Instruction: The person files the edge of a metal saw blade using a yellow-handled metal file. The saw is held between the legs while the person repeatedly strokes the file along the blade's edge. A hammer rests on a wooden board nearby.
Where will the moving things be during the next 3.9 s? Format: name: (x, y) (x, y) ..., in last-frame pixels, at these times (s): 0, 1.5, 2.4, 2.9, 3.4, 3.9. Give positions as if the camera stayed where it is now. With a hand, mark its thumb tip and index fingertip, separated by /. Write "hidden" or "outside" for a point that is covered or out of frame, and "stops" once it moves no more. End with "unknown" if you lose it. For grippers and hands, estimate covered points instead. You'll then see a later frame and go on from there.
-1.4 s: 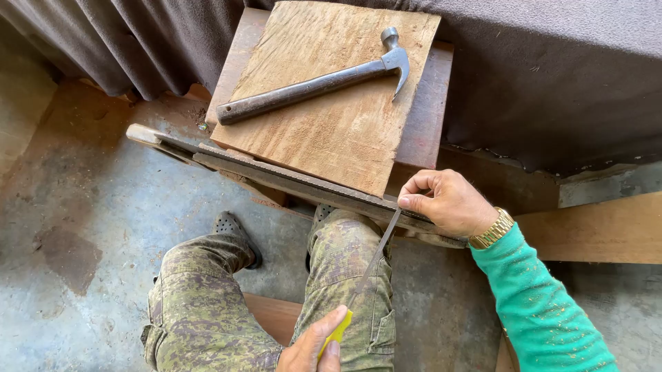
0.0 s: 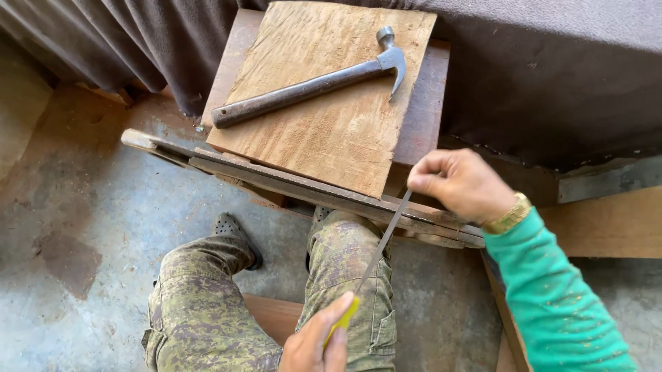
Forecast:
yellow-handled metal file: (373, 259) (377, 244) (358, 261) (382, 216) (351, 276) (372, 235)
left hand: (340, 333)/(348, 297) (345, 316)/(353, 280) (322, 339)/(330, 301) (359, 267)/(367, 235) (315, 348)/(324, 313) (337, 307)/(348, 271)
right hand: (416, 184)/(415, 189) (421, 169)/(417, 171) (399, 188)/(398, 192) (421, 145)/(420, 149) (392, 203)/(394, 205) (418, 161)/(414, 164)

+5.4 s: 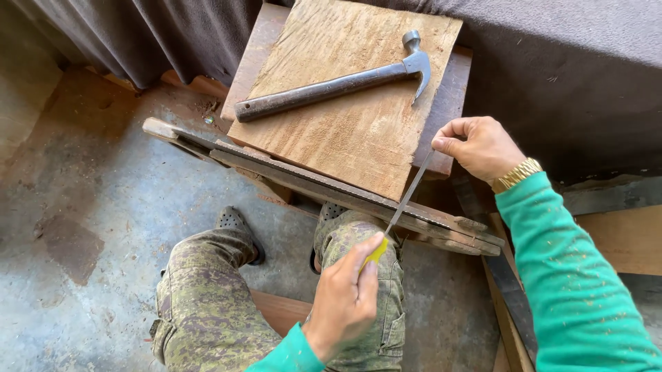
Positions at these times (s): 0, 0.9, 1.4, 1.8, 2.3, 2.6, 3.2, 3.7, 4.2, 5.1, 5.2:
yellow-handled metal file: (397, 215) (397, 217) (370, 245) (375, 250) (357, 267) (383, 224) (355, 264) (381, 221) (371, 233) (375, 214) (385, 199)
left hand: (371, 270)/(381, 237) (366, 277)/(378, 239) (338, 307)/(347, 272) (342, 317)/(350, 281) (313, 345)/(326, 312) (356, 279)/(365, 247) (313, 339)/(324, 306) (346, 289)/(355, 253) (338, 293)/(348, 258) (345, 268)/(353, 236) (355, 251)/(364, 222)
right hand: (439, 146)/(439, 150) (446, 141)/(446, 150) (410, 178)/(408, 182) (422, 177)/(421, 182) (399, 203)/(402, 205) (426, 161)/(421, 163) (397, 199)/(399, 202) (427, 151)/(425, 154) (413, 168)/(411, 166) (418, 150)/(416, 152) (427, 136)/(428, 138)

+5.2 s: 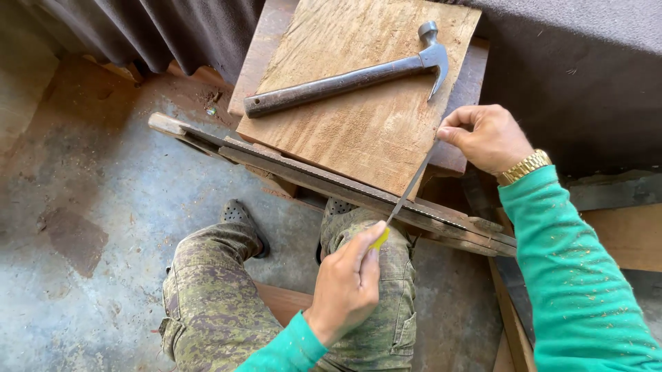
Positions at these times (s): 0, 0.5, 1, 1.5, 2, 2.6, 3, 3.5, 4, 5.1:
yellow-handled metal file: (401, 202) (363, 262) (391, 223) (357, 261) (395, 201) (359, 259) (392, 210) (370, 229) (351, 256) (364, 229)
left hand: (373, 256)/(381, 226) (324, 336)/(335, 305) (348, 297)/(360, 261) (314, 336)/(322, 303) (365, 256)/(375, 224) (318, 334)/(328, 301) (357, 275)/(367, 240) (334, 293)/(343, 259) (315, 328)/(322, 297) (328, 292)/(336, 259)
right hand: (443, 135)/(444, 138) (406, 195)/(410, 196) (441, 152)/(439, 155) (402, 197)/(403, 198) (438, 135)/(439, 133) (399, 194)/(404, 196) (436, 146)/(437, 146) (415, 164)/(415, 166) (396, 190)/(398, 190) (406, 165)/(406, 166)

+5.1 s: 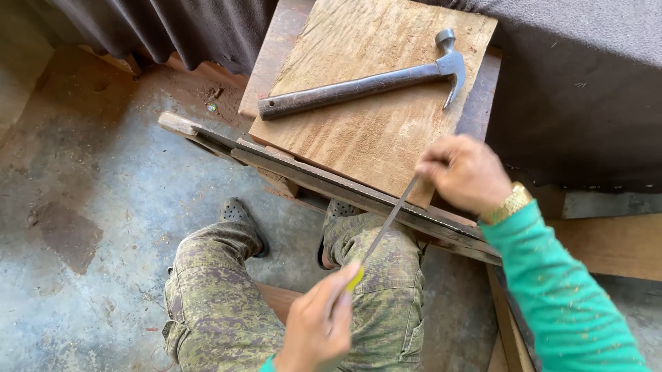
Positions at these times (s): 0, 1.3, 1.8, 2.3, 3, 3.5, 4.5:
yellow-handled metal file: (382, 234) (357, 259) (396, 199) (353, 263) (397, 198) (345, 258) (348, 260)
left hand: (347, 297)/(356, 265) (317, 332)/(324, 299) (365, 252)/(375, 219) (307, 338)/(320, 306) (364, 254)/(373, 223) (299, 334)/(309, 302) (304, 335)/(314, 300)
right hand: (424, 169)/(424, 170) (404, 193)/(405, 190) (441, 130)/(444, 133) (397, 197)/(401, 198) (443, 132)/(444, 133) (392, 193)/(396, 196) (396, 194)/(396, 196)

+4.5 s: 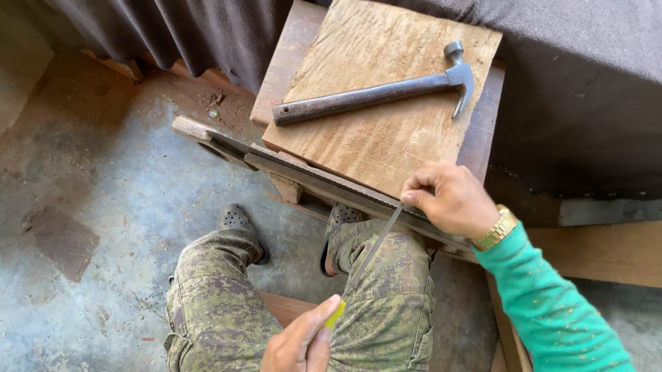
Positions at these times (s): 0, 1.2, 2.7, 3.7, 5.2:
yellow-handled metal file: (366, 262) (402, 197) (365, 241) (393, 201) (379, 210)
left hand: (323, 337)/(333, 302) (369, 256)/(378, 223) (331, 305)/(339, 273) (359, 257)/(368, 225) (345, 266)/(355, 234)
right hand: (413, 198)/(412, 200) (444, 138)/(444, 140) (410, 179)/(408, 183) (435, 140)/(439, 142) (426, 148)/(423, 151)

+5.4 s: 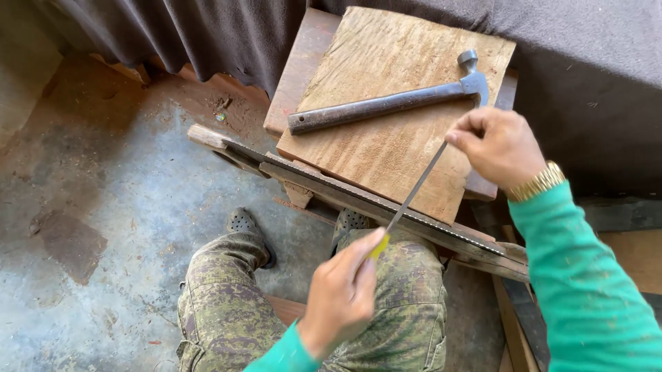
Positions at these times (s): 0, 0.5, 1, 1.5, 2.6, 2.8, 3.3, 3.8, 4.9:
yellow-handled metal file: (408, 203) (361, 262) (385, 232) (391, 212) (398, 206) (363, 256) (400, 199) (361, 258) (356, 257)
left hand: (374, 262)/(385, 229) (321, 332)/(329, 302) (343, 303)/(352, 272) (358, 270)/(368, 239) (356, 270)/(368, 237) (320, 325)/(330, 296) (368, 249)/(378, 220) (320, 328)/(328, 296) (311, 327)/(320, 298)
right hand: (450, 136)/(456, 142) (406, 198)/(408, 200) (435, 165)/(436, 164) (432, 153)/(430, 157) (449, 135)/(452, 139) (410, 193)/(411, 194) (446, 139)/(445, 139) (406, 196)/(407, 198) (405, 196)/(407, 197)

